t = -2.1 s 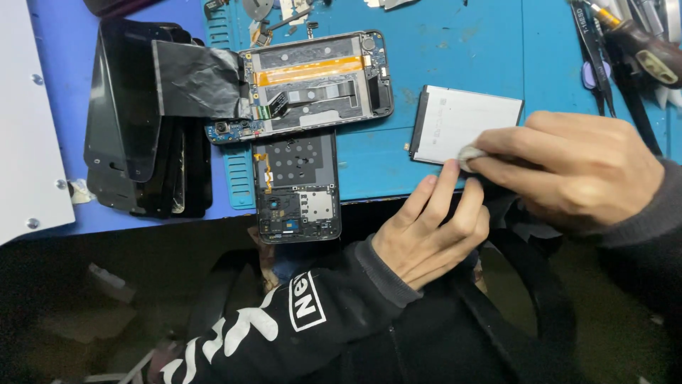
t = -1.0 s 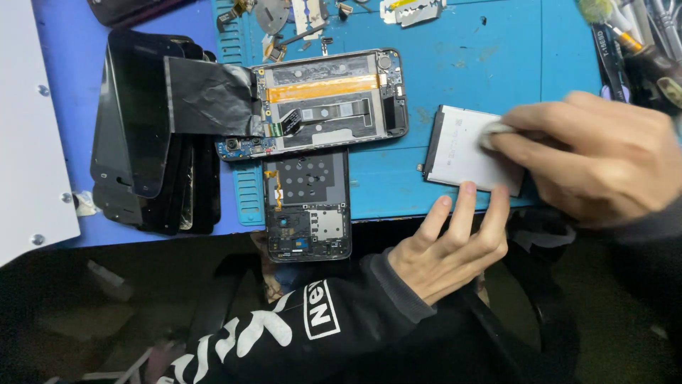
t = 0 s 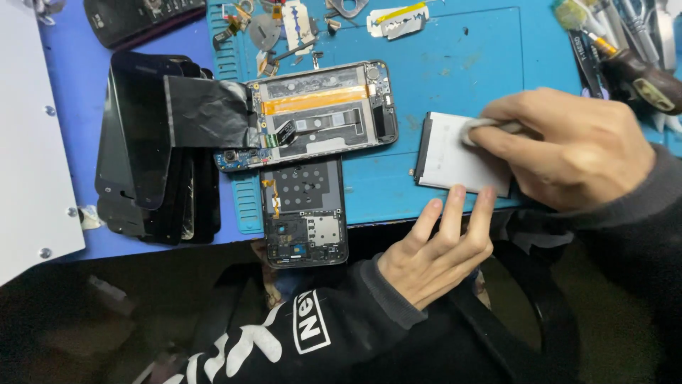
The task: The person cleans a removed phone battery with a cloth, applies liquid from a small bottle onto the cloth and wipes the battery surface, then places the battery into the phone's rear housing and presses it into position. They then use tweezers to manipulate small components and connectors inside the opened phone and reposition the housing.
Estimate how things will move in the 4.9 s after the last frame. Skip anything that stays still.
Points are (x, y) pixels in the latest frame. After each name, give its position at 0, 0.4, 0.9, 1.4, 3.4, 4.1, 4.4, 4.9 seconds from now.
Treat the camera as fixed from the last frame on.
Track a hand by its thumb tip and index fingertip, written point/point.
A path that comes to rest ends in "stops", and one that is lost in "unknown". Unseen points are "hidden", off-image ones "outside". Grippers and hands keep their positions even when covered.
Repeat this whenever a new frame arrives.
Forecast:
silver phone battery: (465, 155) (466, 150) (467, 151) (470, 150) (495, 136) (495, 136) (484, 129) (559, 88)
gray cleaning cloth: (477, 131) (451, 131) (451, 128) (456, 131) hidden hidden hidden outside
left hand: (479, 240)/(470, 221) (480, 240)/(474, 218) (485, 239)/(474, 215) (481, 242)/(483, 211) outside (338, 231)/(306, 195) (338, 228)/(308, 188) (320, 195)/(301, 157)
right hand: (503, 140)/(480, 128) (486, 148)/(461, 127) (467, 158)/(454, 138) (471, 167)/(460, 144) (558, 128)/(569, 87) (504, 166)/(520, 108) (490, 172)/(498, 92) (544, 128)/(600, 20)

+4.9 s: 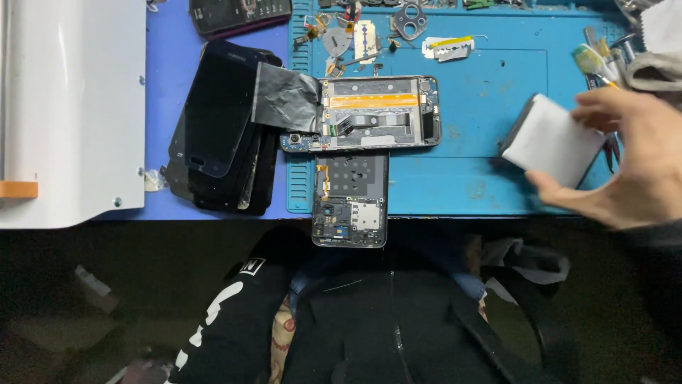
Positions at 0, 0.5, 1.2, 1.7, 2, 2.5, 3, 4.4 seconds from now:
silver phone battery: (554, 142) (654, 44) (623, 72) stops
opened phone body with orange ribbon and black foil flap: (361, 113) (361, 113) (361, 113) (355, 117) (357, 111) (355, 110) (484, 112) (470, 167)
left hand: (329, 220)/(316, 183) (333, 215)/(327, 176) (315, 246)/(309, 211) (316, 244)/(311, 212) (314, 243)/(313, 213) (315, 244)/(317, 215) (374, 269)/(386, 233) (497, 310)/(541, 291)
right hand: (541, 173)/(587, 91) (629, 92)/outside (547, 53)/(548, 52) (388, 157)/(372, 73) (387, 153)/(368, 66) (383, 152)/(359, 60) (497, 163)/(498, 69) (484, 214)/(468, 127)

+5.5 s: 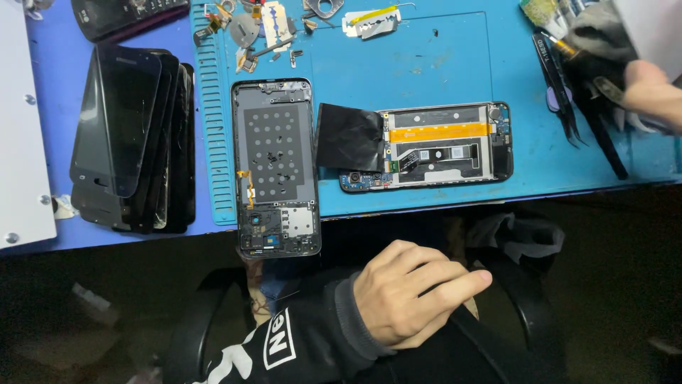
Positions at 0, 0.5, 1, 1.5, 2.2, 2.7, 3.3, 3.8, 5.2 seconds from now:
silver phone battery: hidden (518, 300) (496, 232) (522, 174) (446, 140) (441, 146) stops
opened phone body with orange ribbon and black foil flap: (426, 147) (426, 147) (426, 147) (426, 147) (414, 141) (412, 145) stops
left hand: (456, 303)/(484, 274) (476, 306)/(465, 230) (479, 269)/(457, 239) (457, 333)/(440, 261) (370, 232)/(369, 135) (376, 224)/(364, 136) (371, 204)/(359, 124) (363, 164)/(363, 129) (383, 203)/(361, 130)

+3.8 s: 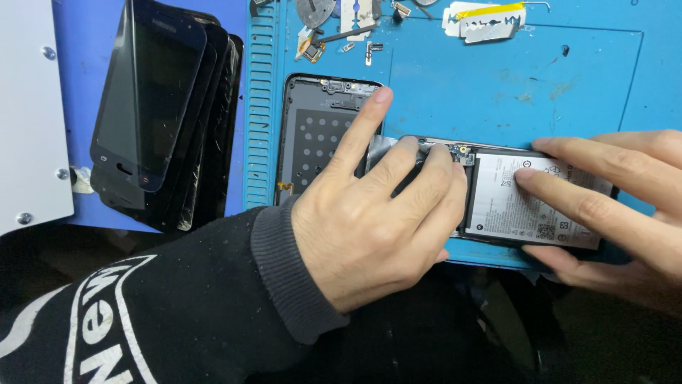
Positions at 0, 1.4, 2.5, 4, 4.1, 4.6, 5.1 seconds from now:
left hand: (441, 217)/(452, 170) (454, 269)/(447, 170) (445, 245)/(453, 162) (438, 225)/(447, 164) (439, 222)/(445, 163) (444, 211)/(442, 160) (454, 222)/(438, 161)

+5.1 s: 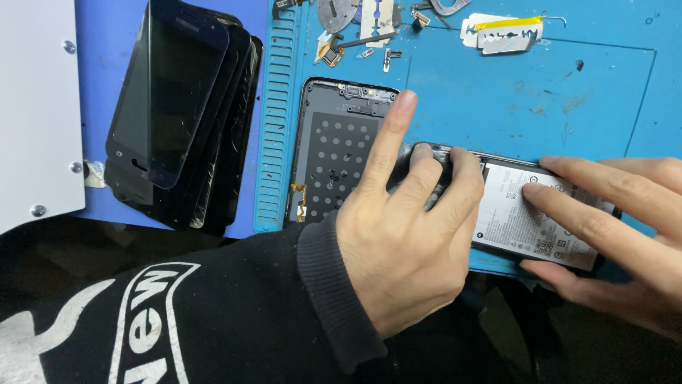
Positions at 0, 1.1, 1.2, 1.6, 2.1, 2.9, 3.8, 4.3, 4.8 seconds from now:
left hand: (472, 232)/(457, 171) (444, 246)/(458, 167) (444, 248)/(456, 168) (445, 252)/(465, 173) (456, 228)/(470, 167) (461, 222)/(465, 170) (466, 223)/(458, 171) (458, 232)/(458, 173) (453, 240)/(461, 172)
right hand: (545, 266)/(532, 187) (554, 259)/(542, 181) (559, 261)/(546, 183) (547, 259)/(536, 181) (543, 260)/(533, 181) stops

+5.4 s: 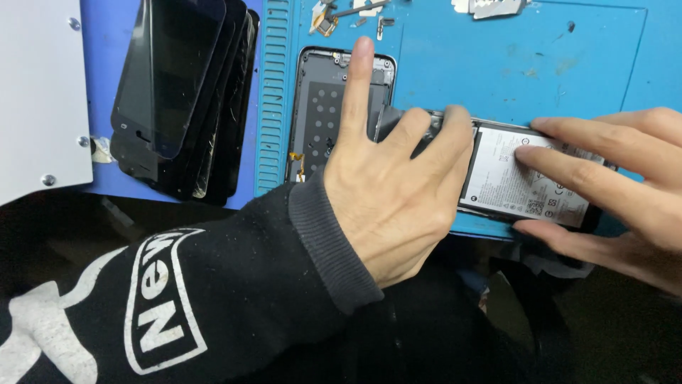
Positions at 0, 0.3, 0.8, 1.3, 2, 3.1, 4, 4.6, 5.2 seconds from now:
silver phone battery: (527, 175) (527, 180) (527, 182) (523, 181) (528, 181) (538, 181) (521, 187) stops
opened phone body with orange ribbon and black foil flap: (503, 171) (501, 178) (504, 179) (501, 177) (511, 179) (520, 176) (500, 184) stops
left hand: (442, 192)/(451, 128) (435, 196)/(448, 130) (428, 197)/(448, 130) (428, 200)/(453, 131) (428, 204)/(454, 130) (442, 196)/(449, 140) (370, 224)/(403, 135) (340, 290)/(337, 219) (254, 274)/(228, 209)
right hand: (538, 228)/(524, 149) (537, 227)/(525, 153) (536, 231)/(526, 157) (529, 235)/(531, 161) (581, 244)/(588, 192) (581, 243)/(575, 214) (540, 246)/(552, 189) (466, 242)/(477, 153) (486, 257)/(507, 150)

